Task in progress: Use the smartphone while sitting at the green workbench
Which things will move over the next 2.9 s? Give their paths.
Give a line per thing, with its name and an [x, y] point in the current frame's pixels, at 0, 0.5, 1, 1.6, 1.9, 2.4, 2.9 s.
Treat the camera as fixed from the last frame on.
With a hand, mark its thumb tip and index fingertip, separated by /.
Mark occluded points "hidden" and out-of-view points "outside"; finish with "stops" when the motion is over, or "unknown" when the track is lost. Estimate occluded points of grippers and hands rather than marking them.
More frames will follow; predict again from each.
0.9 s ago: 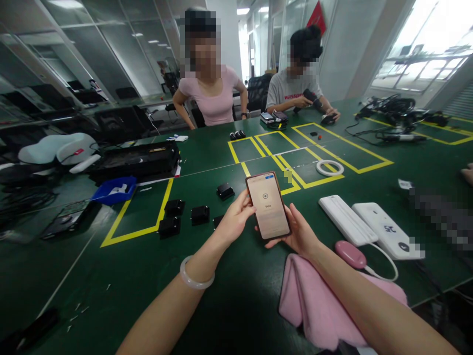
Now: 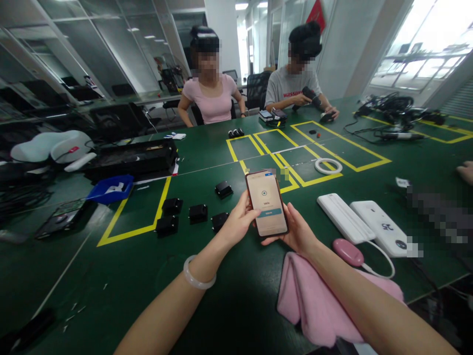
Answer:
smartphone in a red case: [266, 204] [267, 203] [260, 207] [256, 212] [256, 212] [254, 213] [253, 216]
left hand: [263, 210]/[259, 187] [263, 208]/[261, 186] [254, 195]/[248, 169] [225, 182]/[242, 167] [225, 181]/[240, 163] [237, 186]/[243, 170] [220, 181]/[242, 169]
right hand: [282, 203]/[263, 204] [283, 202]/[264, 202] [286, 207]/[257, 200] [282, 215]/[253, 208] [273, 214]/[248, 213] [270, 214]/[245, 214] [268, 214]/[242, 217]

